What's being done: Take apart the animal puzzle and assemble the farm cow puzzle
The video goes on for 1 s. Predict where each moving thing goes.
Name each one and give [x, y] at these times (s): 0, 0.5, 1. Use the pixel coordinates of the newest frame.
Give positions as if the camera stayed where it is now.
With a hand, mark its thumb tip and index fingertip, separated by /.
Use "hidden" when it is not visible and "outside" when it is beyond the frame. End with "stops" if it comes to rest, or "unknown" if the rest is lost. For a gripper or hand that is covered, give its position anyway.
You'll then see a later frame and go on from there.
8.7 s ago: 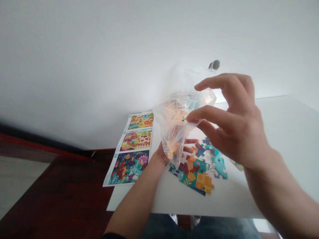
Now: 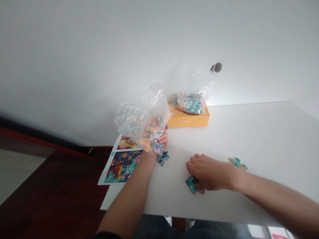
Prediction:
bunch of animal puzzle pieces: [195, 184] [160, 159] [159, 161]
right hand: [199, 185]/[195, 175] [162, 164]/[160, 157] [162, 165]/[162, 161]

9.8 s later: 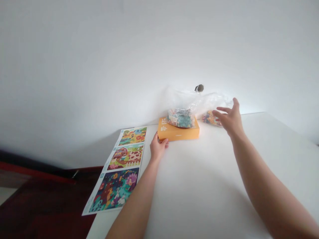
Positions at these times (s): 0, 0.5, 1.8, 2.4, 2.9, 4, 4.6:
clear plastic bag of animal puzzle pieces: [213, 113] [267, 125] stops
orange puzzle box: [178, 131] [210, 126] [227, 124] stops
clear plastic bag for farm puzzle: [181, 112] [215, 108] [172, 134] [187, 146] [187, 152] [180, 155] [189, 155]
stack of teal-backed farm puzzle pieces: [181, 119] [213, 114] [177, 138] [193, 146] [190, 152] [182, 154] [187, 156]
left hand: [169, 139]/[163, 131] [201, 135]/[195, 128] [175, 148]/[169, 141] [159, 140]/[157, 134] [170, 150]/[170, 144] [181, 161]/[183, 147] [183, 165]/[183, 145]
right hand: [212, 113]/[234, 99] [216, 114]/[229, 107] [189, 148]/[191, 139] [198, 142]/[201, 144] [201, 138]/[202, 142] [189, 142]/[187, 144] [207, 150]/[214, 147]

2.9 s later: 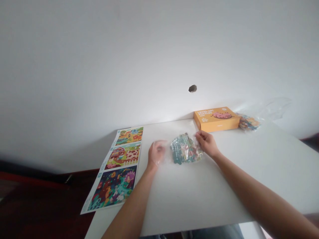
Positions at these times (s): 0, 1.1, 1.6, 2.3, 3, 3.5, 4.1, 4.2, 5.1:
clear plastic bag for farm puzzle: [182, 148] [176, 150] [184, 151] [179, 141] [207, 114] [221, 110] [216, 117] [215, 118] [212, 115]
stack of teal-backed farm puzzle pieces: [185, 149] [178, 151] [183, 153] [174, 152] [182, 158] stops
left hand: [166, 148]/[166, 142] [177, 157]/[179, 144] [179, 161]/[179, 143] [179, 167]/[175, 142] [183, 168]/[179, 143] stops
right hand: [195, 135]/[196, 138] [184, 139]/[182, 141] [200, 146]/[207, 142] [186, 126]/[187, 132] [227, 100]/[229, 103] [228, 106]/[245, 98] [217, 118]/[218, 110] [219, 116]/[218, 110] [216, 114]/[220, 104]

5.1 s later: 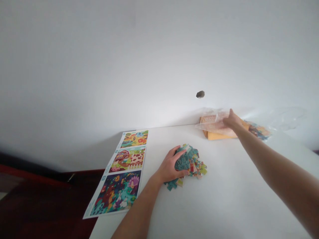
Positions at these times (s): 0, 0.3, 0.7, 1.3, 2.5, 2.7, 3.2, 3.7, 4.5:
clear plastic bag for farm puzzle: [219, 121] [217, 122] [211, 124] [214, 125] [238, 118] [242, 116] [238, 115] stops
stack of teal-backed farm puzzle pieces: [186, 164] [187, 164] [186, 164] [187, 163] [188, 163] [187, 163] [182, 161] stops
left hand: [190, 175]/[186, 150] [189, 175]/[186, 150] [187, 174]/[186, 150] [187, 172]/[186, 150] [187, 171]/[186, 150] [188, 171]/[186, 150] [183, 162]/[182, 149] [177, 156]/[179, 147] [183, 169]/[183, 149]
right hand: [224, 121]/[228, 110] [214, 125]/[208, 121] [197, 109]/[197, 109] [196, 109]/[196, 109] unknown

